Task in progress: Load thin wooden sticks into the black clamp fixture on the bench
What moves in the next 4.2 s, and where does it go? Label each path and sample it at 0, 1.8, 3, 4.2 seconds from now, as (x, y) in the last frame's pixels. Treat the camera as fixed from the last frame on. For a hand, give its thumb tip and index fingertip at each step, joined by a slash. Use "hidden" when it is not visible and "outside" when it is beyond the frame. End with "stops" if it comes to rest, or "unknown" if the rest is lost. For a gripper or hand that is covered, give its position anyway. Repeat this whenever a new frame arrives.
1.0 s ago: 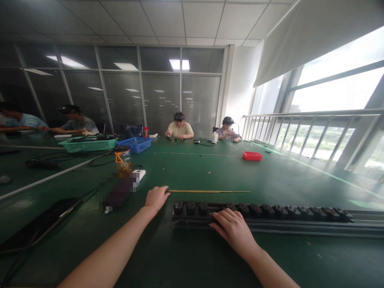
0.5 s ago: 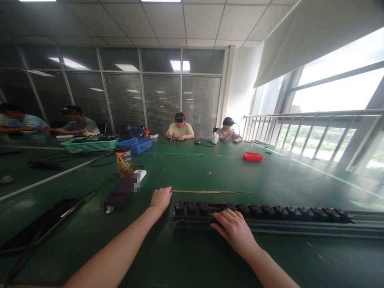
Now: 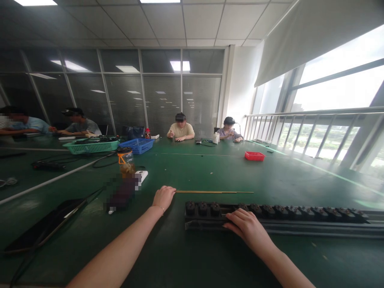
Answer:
long black clamp fixture: (279, 219) (327, 226) (327, 226) (332, 228)
thin wooden stick: (217, 192) (216, 193) (336, 212) (338, 213)
thin wooden stick: (206, 192) (204, 192) (328, 212) (226, 202)
thin wooden stick: (198, 193) (198, 192) (315, 212) (214, 201)

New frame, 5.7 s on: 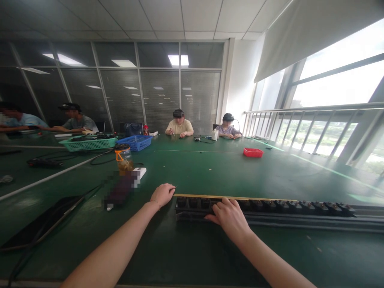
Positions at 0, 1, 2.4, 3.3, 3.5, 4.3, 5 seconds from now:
thin wooden stick: (241, 198) (239, 197) (213, 185) stops
thin wooden stick: (225, 198) (225, 198) (225, 198) (212, 182) (208, 189) (206, 186) (204, 185)
left hand: (175, 189)/(176, 190) (191, 195)/(189, 195) (190, 187)/(189, 188) (184, 183)/(183, 184) (181, 187)/(181, 188) (179, 186)/(179, 185) (187, 178)/(188, 179)

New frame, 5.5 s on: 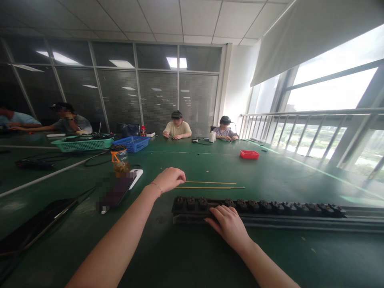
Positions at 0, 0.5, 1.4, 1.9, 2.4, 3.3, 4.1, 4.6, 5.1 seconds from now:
long black clamp fixture: (264, 215) (264, 215) (276, 216) (314, 219) (314, 220) stops
thin wooden stick: (211, 187) (211, 187) (211, 187) (211, 187) (211, 187) (208, 191) (271, 184) (316, 208) (318, 208)
thin wooden stick: (202, 188) (202, 188) (202, 188) (202, 188) (202, 188) (198, 191) (265, 188) (309, 207) (310, 208)
thin wooden stick: (208, 182) (201, 188) (196, 189) (196, 189) (196, 189) (192, 191) (260, 191) (299, 207) (300, 208)
left hand: (183, 183)/(184, 185) (176, 188)/(177, 190) (176, 187)/(179, 189) (175, 188)/(178, 190) (174, 188)/(177, 190) (162, 190)/(166, 187) (164, 191)/(167, 190) stops
right hand: (208, 219)/(210, 213) (208, 218)/(210, 212) (223, 221)/(229, 221) (292, 225)/(289, 218) unknown

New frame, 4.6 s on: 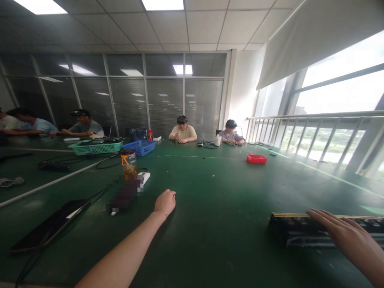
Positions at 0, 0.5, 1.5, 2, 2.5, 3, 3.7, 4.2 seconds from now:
long black clamp fixture: (330, 232) (330, 232) (335, 231) (327, 228) (285, 224) (265, 223) (260, 222) (260, 222)
thin wooden stick: (330, 216) (331, 216) (331, 216) (331, 216) (331, 216) (331, 216) (229, 208) (230, 206)
thin wooden stick: (321, 215) (322, 216) (216, 207) stops
thin wooden stick: (311, 215) (312, 216) (203, 207) stops
left hand: (174, 196)/(176, 195) (175, 196)/(176, 196) (176, 195)/(178, 195) (174, 195)/(176, 198) (172, 196)/(175, 197) (172, 190)/(173, 193) (183, 204)/(183, 205) (183, 200)/(187, 201)
right hand: (330, 229)/(308, 211) (329, 231)/(310, 212) (330, 244)/(324, 227) (305, 235)/(308, 231) (226, 224)/(233, 227) (204, 226)/(209, 225) (206, 225)/(207, 220) (207, 225)/(207, 220)

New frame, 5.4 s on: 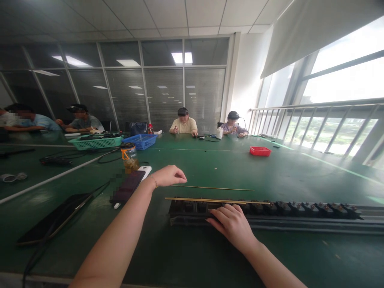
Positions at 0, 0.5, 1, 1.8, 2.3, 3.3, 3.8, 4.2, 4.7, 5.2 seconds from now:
long black clamp fixture: (268, 216) (268, 216) (268, 216) (268, 216) (268, 216) (279, 217) (312, 220) (320, 219) (325, 221) (325, 221)
thin wooden stick: (220, 201) (220, 201) (211, 190) (206, 187) (206, 187) (206, 187) (199, 188) stops
thin wooden stick: (206, 201) (206, 201) (206, 201) (208, 201) (207, 180) (199, 187) (193, 188) stops
left hand: (185, 184)/(186, 184) (185, 201)/(183, 199) (183, 185)/(183, 186) (184, 198)/(185, 197) (183, 182)/(184, 183) (181, 187)/(183, 185) (160, 189)/(164, 185) (165, 190)/(170, 188) (164, 191)/(172, 189) (168, 188)/(171, 188)
right hand: (210, 218)/(210, 213) (210, 218)/(210, 213) (210, 218)/(210, 213) (210, 218)/(210, 214) (210, 218)/(210, 213) (220, 220)/(222, 217) (299, 226)/(297, 216) (326, 226)/(322, 216) (233, 193)/(230, 191) unknown

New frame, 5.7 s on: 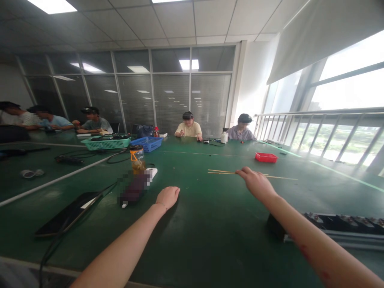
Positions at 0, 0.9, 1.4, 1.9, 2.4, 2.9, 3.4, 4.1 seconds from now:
long black clamp fixture: (331, 231) (331, 231) (331, 231) (330, 229) (328, 228) (289, 226) stops
thin wooden stick: (252, 175) (343, 215) (346, 217) (346, 217) (346, 217) (346, 217) (346, 217) (249, 205)
thin wooden stick: (245, 174) (335, 214) (237, 205) stops
thin wooden stick: (238, 174) (324, 213) (225, 204) stops
left hand: (179, 189)/(178, 196) (182, 191)/(182, 194) (182, 192)/(182, 193) (182, 192)/(183, 194) (183, 192)/(182, 196) (181, 192)/(182, 194) (203, 198)/(200, 197) (203, 200)/(200, 200)
right hand: (249, 179)/(237, 173) (342, 230)/(322, 210) (350, 234)/(326, 210) unknown

